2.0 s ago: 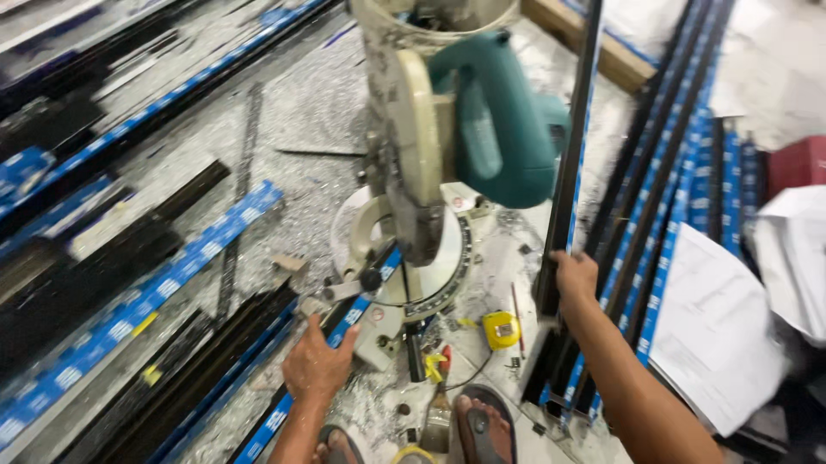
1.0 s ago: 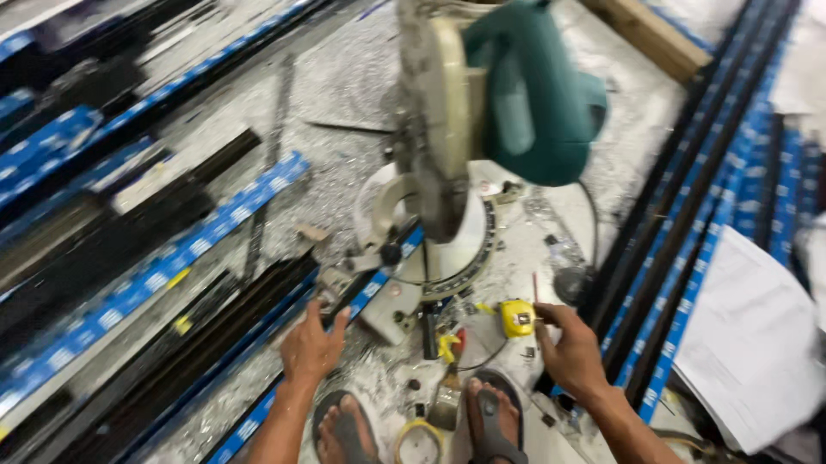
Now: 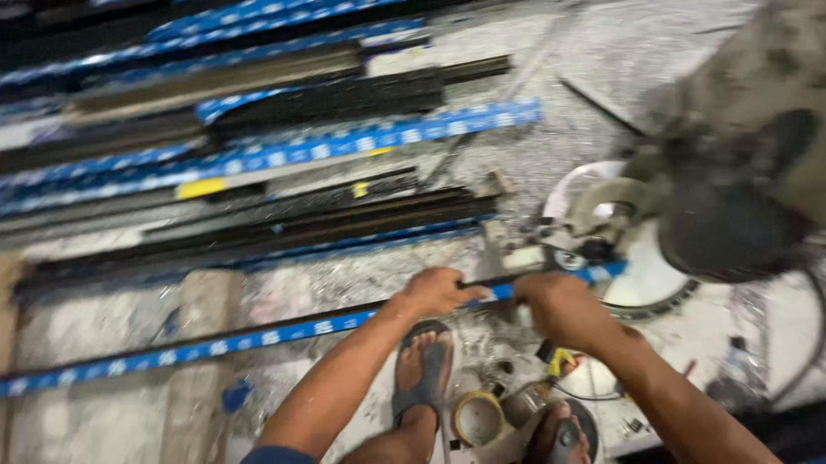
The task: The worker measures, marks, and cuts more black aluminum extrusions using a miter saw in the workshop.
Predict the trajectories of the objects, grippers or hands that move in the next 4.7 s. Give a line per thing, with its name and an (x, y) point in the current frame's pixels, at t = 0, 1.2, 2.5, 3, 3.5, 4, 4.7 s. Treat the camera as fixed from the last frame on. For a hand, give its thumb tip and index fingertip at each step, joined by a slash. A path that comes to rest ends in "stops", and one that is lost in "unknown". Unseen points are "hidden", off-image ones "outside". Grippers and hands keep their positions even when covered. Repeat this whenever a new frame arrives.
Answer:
long black extrusion with blue film: (303, 329) (433, 317) (426, 288) (438, 281) (441, 280) (440, 284) (435, 285)
left hand: (491, 289)/(457, 298) (486, 315)/(467, 310) (504, 290)/(498, 248) (524, 283)/(513, 258) (530, 284)/(511, 254) (534, 282)/(513, 256) (534, 279)/(515, 250)
right hand: (531, 299)/(517, 306) (482, 331)/(497, 288) (541, 284)/(574, 260) (549, 279)/(578, 253) (557, 280)/(573, 250) (584, 285)/(633, 244) (585, 258)/(609, 258)

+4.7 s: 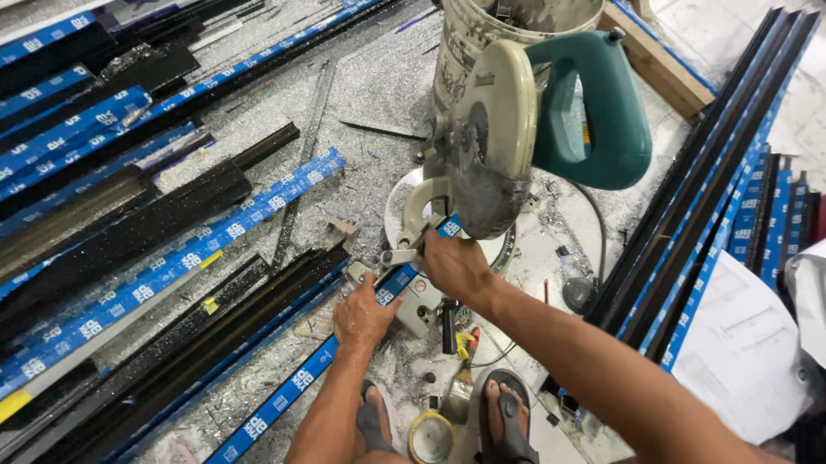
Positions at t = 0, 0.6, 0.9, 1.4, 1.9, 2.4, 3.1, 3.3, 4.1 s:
long black extrusion with blue film: (323, 357) (330, 349) (328, 351) (332, 345) (331, 352) (327, 350) (333, 343) (337, 335) (344, 330)
teal Makita miter saw: (516, 142) (516, 142) (516, 142) (516, 142) (513, 143) (505, 182) (499, 202) (498, 201) (505, 200)
right hand: (417, 264)/(433, 254) (411, 257)/(429, 250) (411, 256)/(430, 249) (411, 258)/(429, 247) (580, 103)/(599, 57) (555, 205)/(597, 126) (523, 273)/(563, 220) (523, 272)/(564, 220) (527, 272)/(568, 225)

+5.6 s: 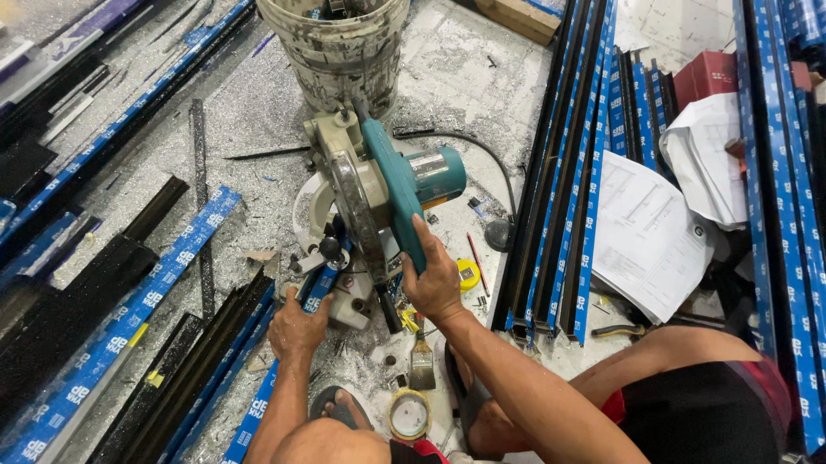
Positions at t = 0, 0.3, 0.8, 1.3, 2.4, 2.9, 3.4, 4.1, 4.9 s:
long black extrusion with blue film: (277, 363) (274, 366) (271, 386) (270, 378) (282, 366) (281, 375) (271, 386) (242, 423) (258, 409)
teal Makita miter saw: (374, 193) (375, 194) (357, 175) (331, 129) (331, 129) (331, 124) (341, 161) (362, 197) (362, 183)
right hand: (405, 256)/(415, 218) (404, 266)/(415, 233) (378, 205)/(388, 130) (464, 119)/(461, 113) outside (350, 88)/outside (370, 171)/(370, 78) (397, 254)/(419, 194) (401, 238)/(411, 166)

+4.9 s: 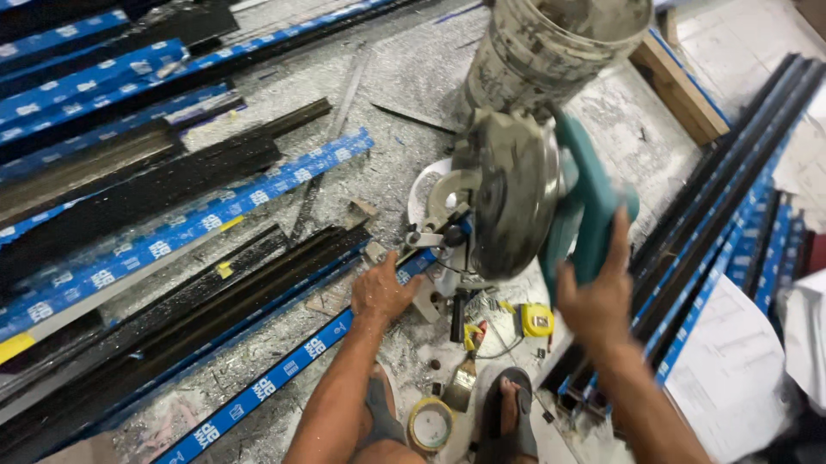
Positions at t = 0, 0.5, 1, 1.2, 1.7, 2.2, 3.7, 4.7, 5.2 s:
long black extrusion with blue film: (315, 347) (341, 324) (338, 329) (338, 331) (321, 340) (320, 339) (396, 334) (428, 294) (476, 252)
teal Makita miter saw: (536, 193) (563, 137) (554, 138) (555, 142) (548, 141) (554, 142) stops
left hand: (422, 275)/(392, 254) (424, 278)/(391, 255) (400, 307)/(359, 276) (379, 323)/(346, 305) (368, 330)/(328, 307) (369, 328)/(330, 306) (392, 344)/(383, 363) (343, 368)/(337, 357) unknown
right hand: (564, 265)/(624, 206) (642, 125)/(687, 40) (628, 121)/(690, 33) (621, 120)/(690, 27) (609, 135)/(671, 36) (445, 247)/(456, 217) (423, 342)/(417, 313) (542, 224)/(538, 227) (473, 268)/(471, 240)

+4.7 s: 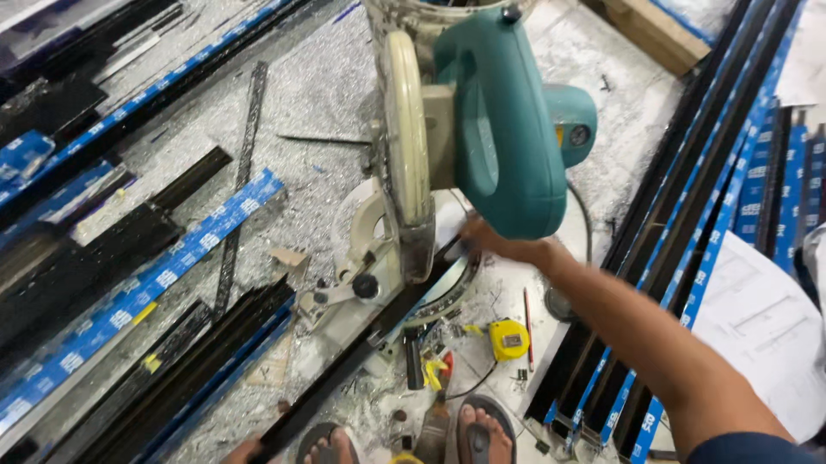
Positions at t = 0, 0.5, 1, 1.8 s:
long black extrusion with blue film: (368, 342) (412, 283) (386, 312) (346, 357)
right hand: (481, 232)/(477, 237) (412, 302)/(404, 269) (506, 247)/(506, 217) (535, 323)/(528, 309)

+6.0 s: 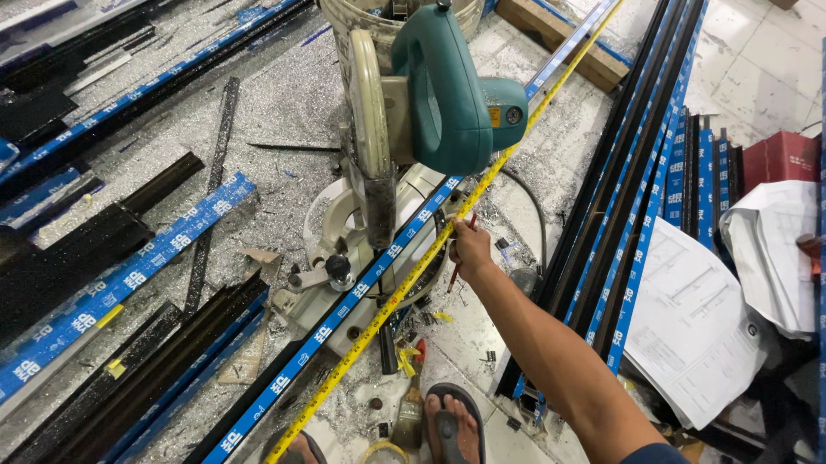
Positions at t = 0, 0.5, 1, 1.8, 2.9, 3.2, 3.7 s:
long black extrusion with blue film: hidden hidden (349, 307) (268, 399) outside outside outside
red pencil: (462, 253) (459, 250) (457, 260) (400, 358) (274, 399) (275, 405) (274, 407)
right hand: (459, 222)/(450, 224) (456, 222)/(446, 225) (445, 223)/(449, 231) (375, 327)/(366, 296) (243, 433)/(234, 434) stops

